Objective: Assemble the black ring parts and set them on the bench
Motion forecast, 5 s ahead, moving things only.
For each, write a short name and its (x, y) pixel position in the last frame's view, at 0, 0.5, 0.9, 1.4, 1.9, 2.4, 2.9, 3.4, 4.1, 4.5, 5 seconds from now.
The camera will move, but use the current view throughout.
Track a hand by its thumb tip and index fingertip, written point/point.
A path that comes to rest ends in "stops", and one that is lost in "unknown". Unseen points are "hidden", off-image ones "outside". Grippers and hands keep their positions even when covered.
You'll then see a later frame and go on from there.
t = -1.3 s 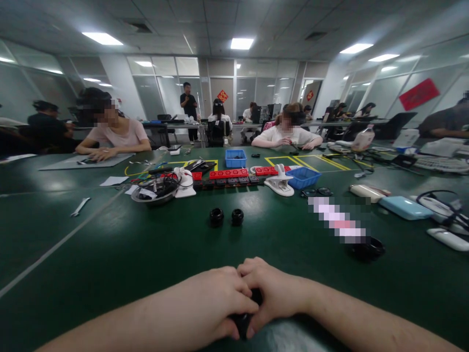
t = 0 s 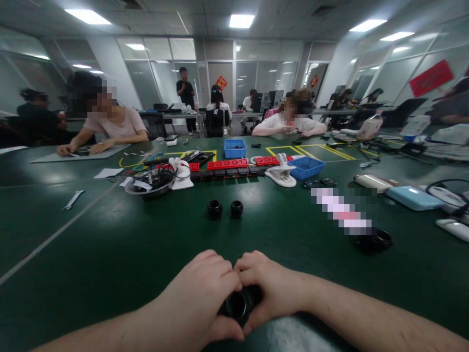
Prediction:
black threaded ring assembly: (238, 306) (244, 310) (240, 307) (231, 312) (231, 335) (237, 320) (240, 333) (236, 324) (238, 323) (238, 321) (238, 333)
left hand: (239, 345)/(238, 297) (228, 332)/(256, 326) (233, 327)/(256, 315) (246, 321)/(241, 294) (224, 323)/(248, 303) (247, 338)/(235, 302) (233, 340)/(257, 318) (248, 340)/(249, 299) (236, 333)/(249, 294) (252, 350)/(239, 298) (231, 332)/(250, 314)
right hand: (246, 342)/(236, 300) (244, 341)/(236, 302) (245, 338)/(242, 306) (238, 338)/(226, 296) (240, 342)/(227, 299) (240, 343)/(240, 312) (245, 344)/(238, 311) (242, 344)/(234, 309) (245, 341)/(239, 311) (237, 345)/(239, 311) (244, 349)/(238, 312)

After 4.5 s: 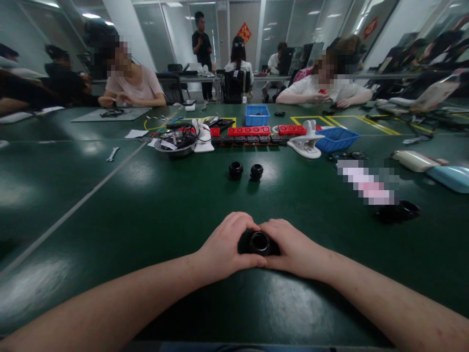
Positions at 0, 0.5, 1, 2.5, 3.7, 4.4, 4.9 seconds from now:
left hand: (267, 265)/(259, 233) (253, 250)/(269, 242) (264, 260)/(262, 234) (253, 245)/(272, 237) (254, 246)/(272, 231) (252, 247)/(274, 239) (265, 259)/(263, 232)

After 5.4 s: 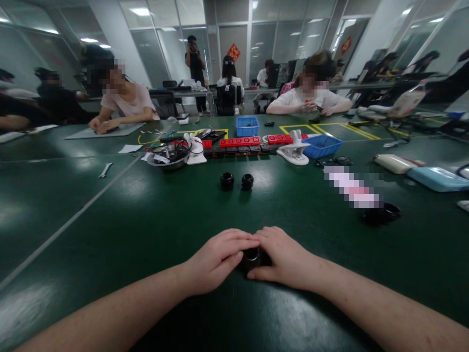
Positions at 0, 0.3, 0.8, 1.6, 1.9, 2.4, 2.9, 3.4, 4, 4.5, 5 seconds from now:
left hand: (242, 255)/(263, 245) (251, 264)/(258, 242) (242, 254)/(257, 238) (249, 261)/(257, 236) (243, 258)/(266, 249) (255, 269)/(266, 243) (245, 263)/(266, 249) (246, 259)/(259, 239) (250, 264)/(259, 241) (252, 266)/(254, 241) (246, 260)/(262, 247)

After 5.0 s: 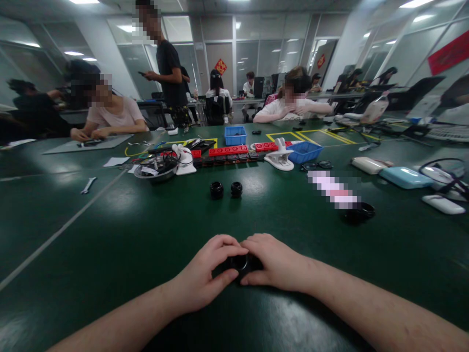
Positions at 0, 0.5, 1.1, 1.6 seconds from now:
left hand: (235, 269)/(249, 254) (230, 260)/(245, 247) (239, 269)/(242, 249) (230, 261)/(244, 249)

